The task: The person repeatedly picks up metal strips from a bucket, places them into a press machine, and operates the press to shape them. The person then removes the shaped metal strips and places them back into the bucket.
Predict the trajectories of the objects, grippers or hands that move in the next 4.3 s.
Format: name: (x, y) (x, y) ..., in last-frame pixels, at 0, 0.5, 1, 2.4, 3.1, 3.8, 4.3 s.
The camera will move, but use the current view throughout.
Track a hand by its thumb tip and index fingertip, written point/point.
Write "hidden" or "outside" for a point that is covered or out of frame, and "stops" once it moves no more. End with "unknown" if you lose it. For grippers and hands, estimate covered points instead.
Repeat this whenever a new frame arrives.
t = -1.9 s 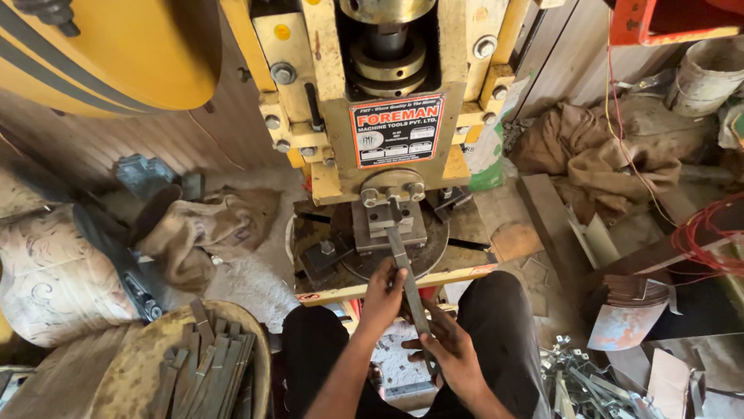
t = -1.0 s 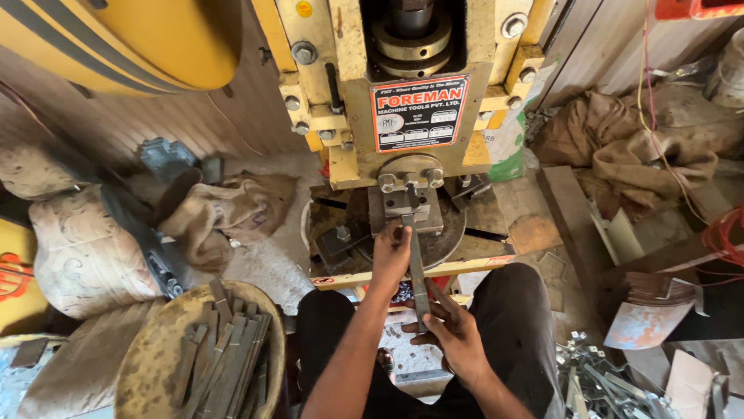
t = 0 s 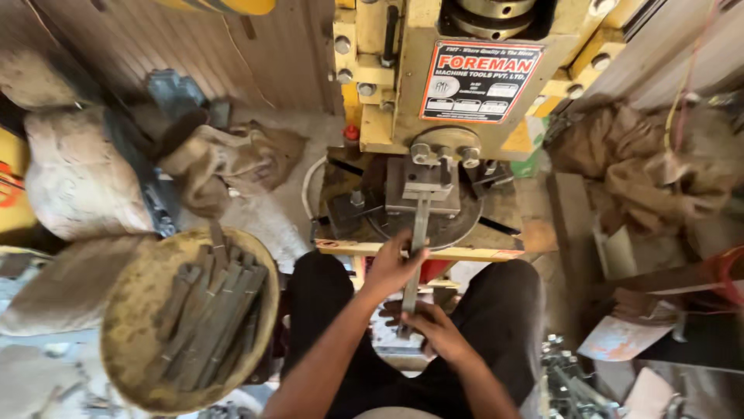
flat gray metal strip: hidden hidden hidden (429, 242) (430, 241) (480, 288) (439, 240)
left hand: (430, 250)/(423, 242) (243, 346)/(231, 344) (198, 307)/(191, 312) (431, 201)/(428, 196) (431, 199)/(429, 194) (458, 295)/(461, 280) (440, 232)/(439, 223)
right hand: (405, 316)/(397, 312) (403, 298)/(396, 289) (407, 314)/(397, 306) (432, 293)/(439, 261) (438, 286)/(438, 254) (508, 285)/(475, 296) (445, 281)/(446, 256)

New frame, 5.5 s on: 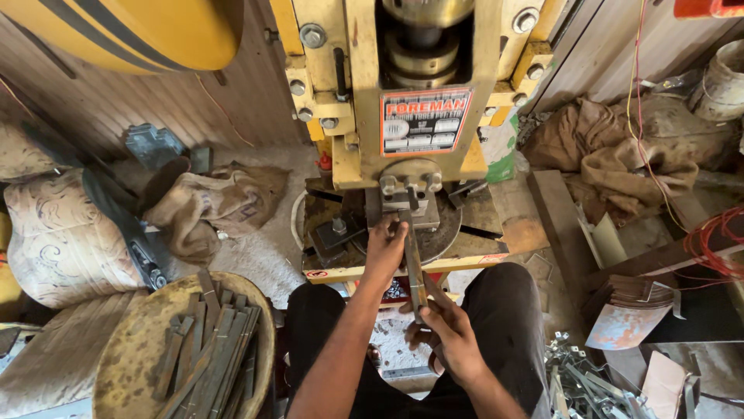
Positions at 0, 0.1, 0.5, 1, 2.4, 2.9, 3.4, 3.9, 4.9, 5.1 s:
left hand: (407, 225)/(405, 223) (407, 225)/(405, 223) (404, 243)/(407, 239) (229, 409)/(231, 402) (407, 264)/(402, 265) (401, 225)/(400, 223) (403, 223)/(401, 219) (406, 223)/(402, 219) (417, 256)/(412, 258) (404, 228)/(399, 233)
right hand: (422, 310)/(422, 276) (423, 308)/(422, 274) (408, 335)/(401, 306) (408, 328)/(399, 317) (422, 310)/(418, 289) (416, 309)/(420, 273) (416, 309)/(419, 273) (419, 306)/(421, 271) (428, 304)/(426, 276) (419, 314)/(421, 278)

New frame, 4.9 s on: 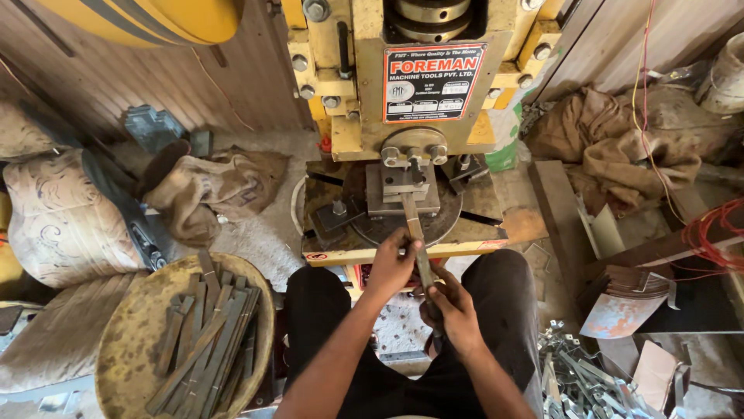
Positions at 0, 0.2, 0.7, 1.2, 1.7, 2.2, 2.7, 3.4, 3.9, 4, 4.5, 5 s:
flat gray metal strip: (420, 249) (410, 251) (411, 250) (408, 254) (324, 351) hidden hidden hidden hidden hidden hidden hidden
flat gray metal strip: hidden hidden hidden hidden hidden hidden (190, 291) (422, 251) stops
left hand: (420, 242)/(414, 244) (407, 214)/(402, 219) (409, 212)/(403, 205) (404, 212)/(398, 204) (334, 313)/(332, 290) (204, 336)/(192, 330) (201, 299)/(183, 290) (417, 248)/(422, 245) (412, 208)/(408, 201) (411, 210)/(409, 203) (409, 206)/(411, 201) (411, 203)/(402, 201)
right hand: (429, 289)/(428, 261) (421, 298)/(423, 264) (420, 295)/(421, 261) (417, 293)/(417, 259) (396, 320)/(389, 307) (390, 313)/(382, 301) (416, 308)/(409, 299) (437, 292)/(437, 268) (427, 291)/(429, 260) (425, 291)/(429, 259) (425, 288)/(425, 258) (430, 284)/(435, 246)

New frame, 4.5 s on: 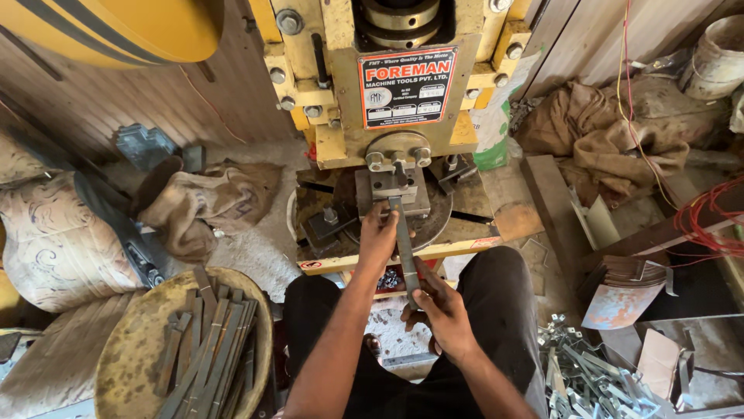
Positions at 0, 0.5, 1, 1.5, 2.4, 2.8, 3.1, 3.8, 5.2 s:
flat gray metal strip: (405, 250) (407, 254) (426, 299) (418, 249) (401, 250) (403, 254) (400, 260) hidden hidden
left hand: (397, 211)/(399, 205) (398, 208)/(390, 205) (435, 286)/(433, 277) (415, 239)/(413, 239) (394, 212)/(392, 215) (395, 212)/(394, 210) (397, 222)/(395, 223) (207, 374)/(197, 379) (408, 255)/(407, 255)
right hand: (414, 291)/(415, 261) (419, 288)/(423, 249) (484, 278)/(455, 277) (437, 289)/(435, 261) (416, 300)/(415, 267) (418, 297)/(414, 267) (412, 310)/(408, 278) (389, 316)/(381, 304) (424, 304)/(422, 280)

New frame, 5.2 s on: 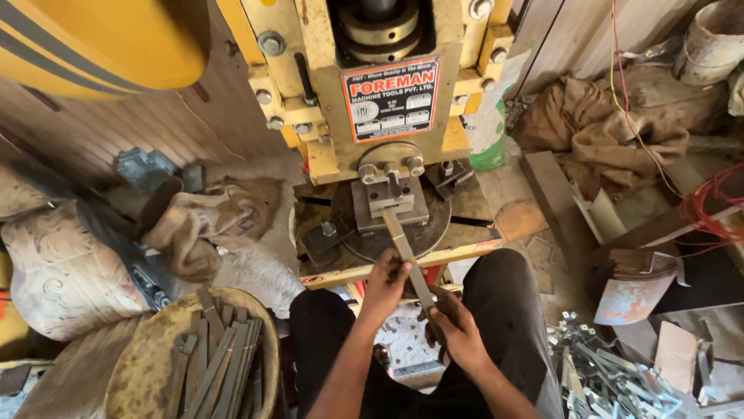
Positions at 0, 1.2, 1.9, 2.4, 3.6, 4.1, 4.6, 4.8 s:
flat gray metal strip: (410, 265) (411, 265) (464, 308) (417, 266) (413, 259) (403, 274) outside hidden
left hand: (412, 262)/(411, 262) (403, 222)/(397, 213) (444, 312)/(446, 298) (414, 252)/(411, 252) (402, 220)/(400, 213) (401, 249)/(405, 247) (249, 409)/(247, 406) (210, 379)/(201, 375)
right hand: (432, 310)/(428, 287) (428, 312)/(425, 280) (523, 304)/(462, 320) (438, 306)/(429, 284) (429, 307)/(424, 274) (417, 333)/(402, 309) (404, 327)/(393, 322) (396, 326)/(385, 322)

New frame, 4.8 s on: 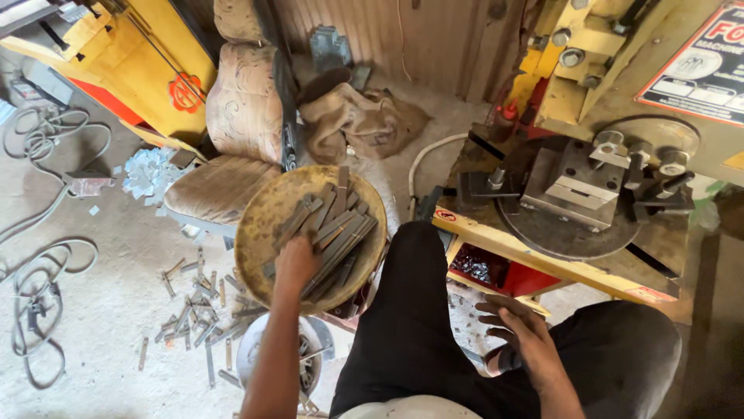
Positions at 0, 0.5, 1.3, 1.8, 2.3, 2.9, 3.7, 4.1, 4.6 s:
flat gray metal strip: hidden (325, 220) (562, 265) (569, 260) (561, 257) (559, 259) (561, 264) (564, 263) (556, 261)
left hand: (316, 250)/(310, 242) (332, 227)/(326, 216) (564, 261)/(566, 252) (570, 259)/(563, 248) (574, 215)/(574, 205) (570, 214)/(571, 212) (578, 252)/(570, 245) (577, 223)/(565, 227) (570, 210)/(566, 206)
right hand: (503, 310)/(488, 299) (526, 319)/(512, 308) (560, 318)/(571, 292) (565, 309)/(574, 285) (555, 302)/(572, 272) (563, 301)/(574, 270) (560, 312)/(551, 293) (563, 315)/(564, 286) (557, 310)/(567, 279)

